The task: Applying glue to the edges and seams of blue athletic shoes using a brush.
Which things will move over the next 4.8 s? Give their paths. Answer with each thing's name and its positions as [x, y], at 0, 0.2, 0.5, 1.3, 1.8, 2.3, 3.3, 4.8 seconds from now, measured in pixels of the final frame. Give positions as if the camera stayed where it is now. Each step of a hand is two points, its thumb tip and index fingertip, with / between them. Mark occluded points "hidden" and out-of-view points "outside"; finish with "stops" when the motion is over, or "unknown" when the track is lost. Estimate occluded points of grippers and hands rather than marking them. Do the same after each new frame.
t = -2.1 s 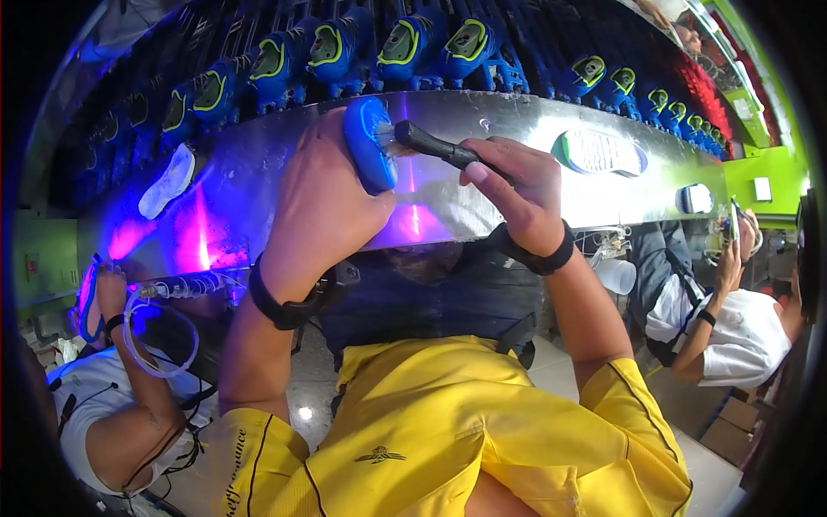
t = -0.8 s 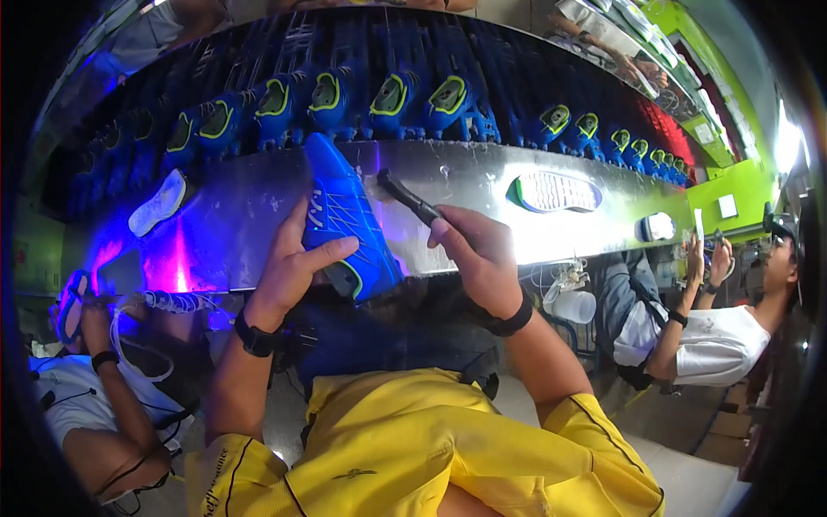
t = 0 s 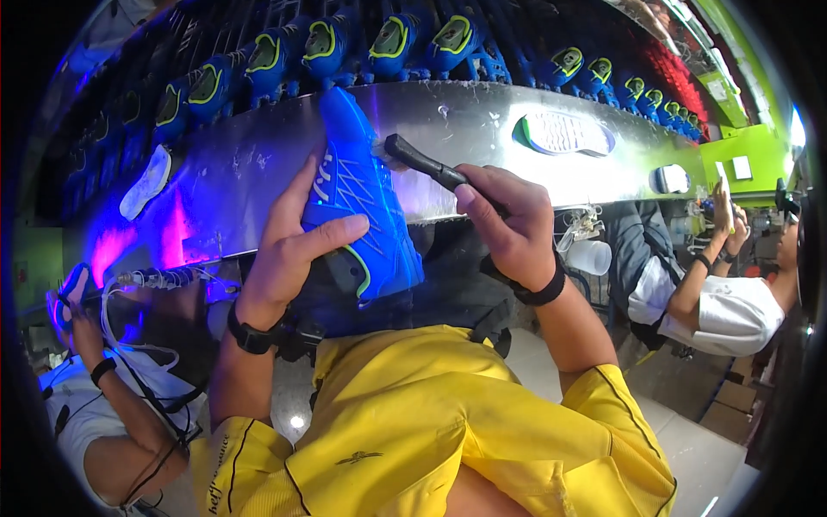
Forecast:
black-handled glue brush: [437, 171] [441, 185] [450, 203] [488, 141] [490, 131] [498, 148] [605, 175] [468, 152]
blue athletic shoe with lime collar: [362, 200] [359, 193] [353, 177] [379, 167] [385, 172] [403, 175] [532, 61] [507, 56]
blue athletic shoe with lime collar: [451, 43] [451, 43] [451, 43] [451, 43] [451, 43] [451, 43] hidden [323, 95]
left hand: [364, 219]/[350, 148] [355, 201]/[345, 141] [343, 175]/[333, 124] [323, 139]/[355, 154] [336, 167]/[392, 194] [371, 188]/[414, 207] [540, 61]/[528, 42] [351, 126]/[320, 70]
right hand: [458, 193]/[455, 175] [467, 206]/[461, 187] [479, 219]/[469, 201] [529, 161]/[523, 130] [535, 149]/[528, 116] [526, 167]/[519, 139] [609, 197]/[594, 197] [482, 177]/[476, 171]

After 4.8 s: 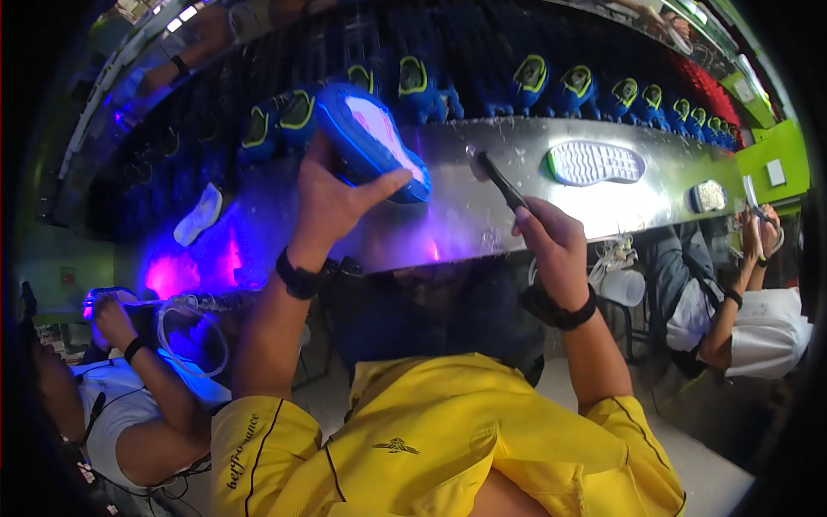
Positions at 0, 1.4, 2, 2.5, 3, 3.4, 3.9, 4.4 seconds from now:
black-handled glue brush: [505, 189] [434, 256] [445, 278] [467, 272] [484, 212] [454, 188] [440, 190] [441, 214]
blue athletic shoe with lime collar: [372, 142] [376, 269] [381, 266] [401, 244] [422, 202] [395, 179] [382, 161] [363, 163]
left hand: [398, 170]/[367, 118] [388, 281]/[367, 255] [398, 277]/[376, 243] [410, 256]/[389, 207] [406, 224]/[404, 170] [394, 208]/[386, 157] [394, 203]/[381, 161] [374, 204]/[352, 137]
right hand: [518, 212]/[514, 206] [449, 271]/[443, 265] [462, 293]/[458, 280] [483, 295]/[478, 275] [518, 232]/[510, 207] [474, 206]/[467, 185] [453, 209]/[448, 192] [454, 227]/[452, 214]

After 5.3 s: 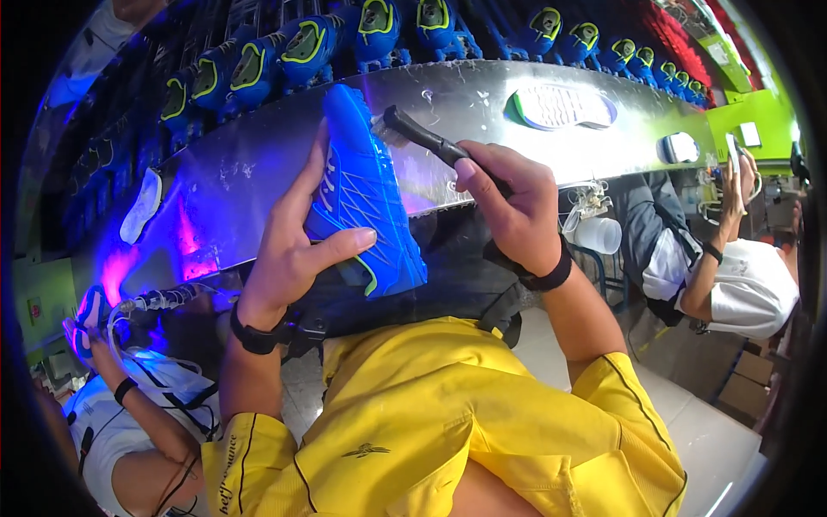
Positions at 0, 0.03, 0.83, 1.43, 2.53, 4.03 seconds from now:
black-handled glue brush: [437, 145] [438, 146] [460, 202] [489, 162] [502, 127] [605, 149]
blue athletic shoe with lime collar: [364, 194] [366, 195] [359, 176] [381, 172] [406, 175] [547, 18]
left hand: [370, 229]/[331, 127] [372, 231]/[333, 127] [350, 179]/[325, 105] [332, 128]/[349, 131] [369, 182]/[422, 208] [542, 12]/[524, 9]
right hand: [459, 172]/[454, 157] [460, 172]/[456, 158] [485, 221]/[478, 203] [526, 182]/[521, 155] [541, 146]/[528, 111] [615, 167]/[598, 164]

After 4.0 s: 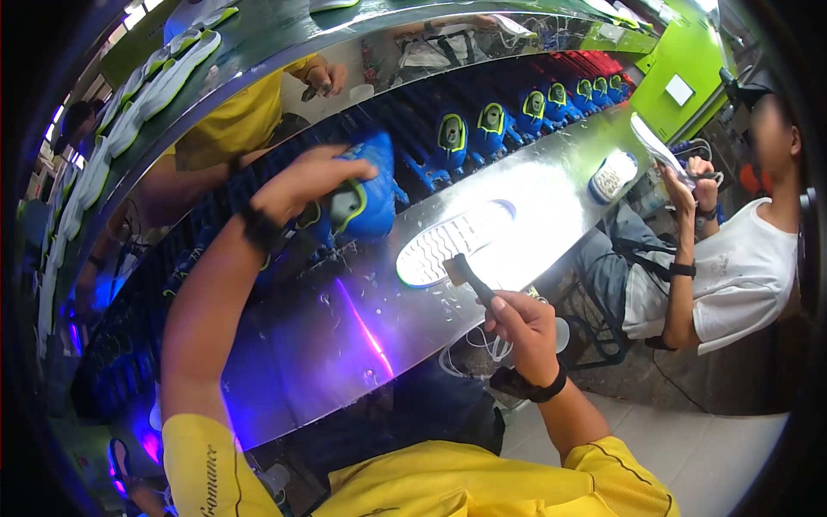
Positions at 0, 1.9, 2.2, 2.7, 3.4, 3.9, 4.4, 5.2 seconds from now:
black-handled glue brush: [478, 288] [313, 374] [315, 378] [321, 411] [329, 434] [335, 437] [312, 409] [293, 375]
blue athletic shoe with lime collar: [362, 191] [266, 324] stops
blue athletic shoe with lime collar: hidden [265, 450] [266, 451] [268, 449] [272, 450] [272, 440] [259, 411] [227, 371]
left hand: [366, 174]/[361, 167] [301, 436]/[263, 429] [304, 437]/[267, 434] [303, 438]/[268, 432] [305, 434]/[264, 425] [303, 422]/[256, 405] [278, 408]/[248, 379] [261, 392]/[242, 365]
right hand: [491, 304]/[478, 305] [327, 383]/[333, 378] [328, 387]/[332, 382] [334, 419]/[333, 411] [345, 445]/[341, 432] [354, 450]/[347, 434] [338, 417]/[321, 401] [306, 387]/[299, 373]

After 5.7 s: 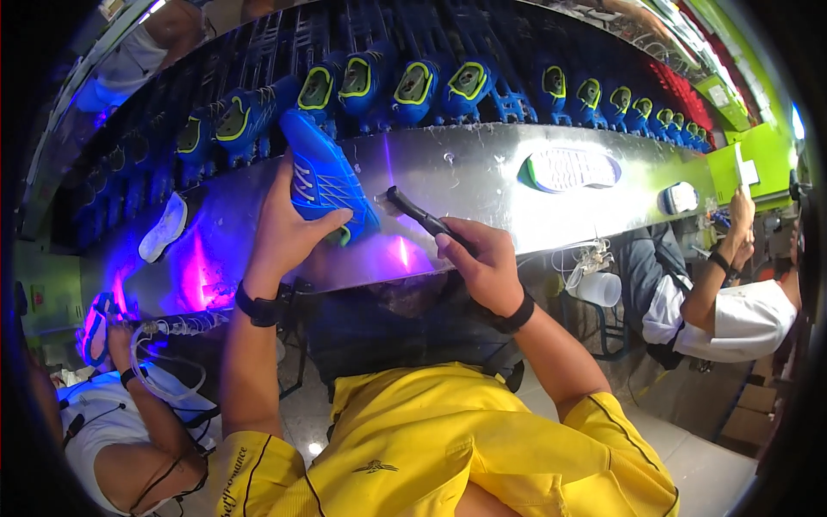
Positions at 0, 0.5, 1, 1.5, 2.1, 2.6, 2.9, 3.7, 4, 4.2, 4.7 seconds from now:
black-handled glue brush: [428, 221] [446, 238] [458, 229] [486, 261] [511, 215] [512, 189] [516, 192] [509, 230] [539, 202] [515, 182] [507, 180]
blue athletic shoe with lime collar: [326, 178] [373, 237] [388, 247] [386, 234] [411, 223] [412, 215] [422, 223] [445, 251] [433, 227] [438, 232] [447, 238]
left hand: [341, 212]/[303, 143] [370, 252]/[348, 178] [384, 262]/[365, 183] [371, 209]/[363, 168] [371, 196]/[391, 216] [363, 208]/[410, 229] [398, 225]/[433, 256] [397, 209]/[430, 211] [382, 197]/[407, 197] [391, 200]/[415, 200] [390, 229]/[438, 206]
right hand: [437, 240]/[437, 227] [462, 254]/[462, 238] [479, 251]/[476, 234] [513, 279]/[507, 263] [546, 233]/[543, 208] [552, 210]/[544, 183] [542, 213]/[541, 186] [534, 247]/[523, 240] [517, 269]/[543, 213] [460, 272]/[524, 196] [536, 203]/[523, 192]

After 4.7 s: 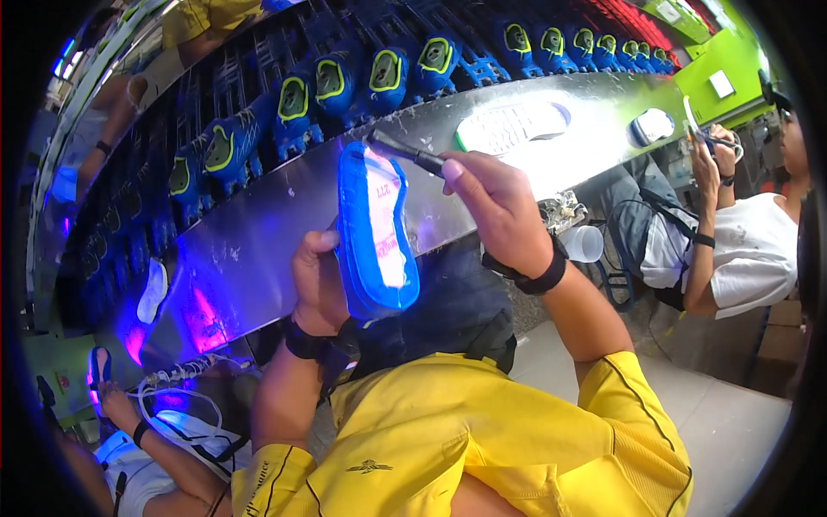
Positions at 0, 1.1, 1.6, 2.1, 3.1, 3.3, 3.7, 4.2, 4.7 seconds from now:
black-handled glue brush: [416, 156] [574, 159] [559, 160] [533, 164] [403, 178] [367, 205] [340, 234] [347, 278] [357, 292]
blue athletic shoe with lime collar: [375, 230] [493, 56] [457, 60] stops
blue athletic shoe with lime collar: [435, 63] hidden [391, 82] [368, 85] [253, 224] [268, 244] [297, 304] [303, 304] [304, 287]
left hand: [323, 236]/[367, 202] [499, 50]/[474, 32] [419, 47]/[404, 27] [366, 68]/[360, 74] [264, 258]/[242, 209] [301, 262]/[251, 221] [316, 305]/[273, 288] [323, 307]/[282, 288] [328, 293]/[285, 260]
right hand: [448, 170]/[441, 163] [590, 182]/[575, 171] [575, 187]/[562, 172] [545, 195]/[534, 182] [398, 215]/[411, 183] [382, 223]/[384, 221] [360, 245]/[359, 243] [367, 282]/[376, 299] [381, 309]/[372, 293]

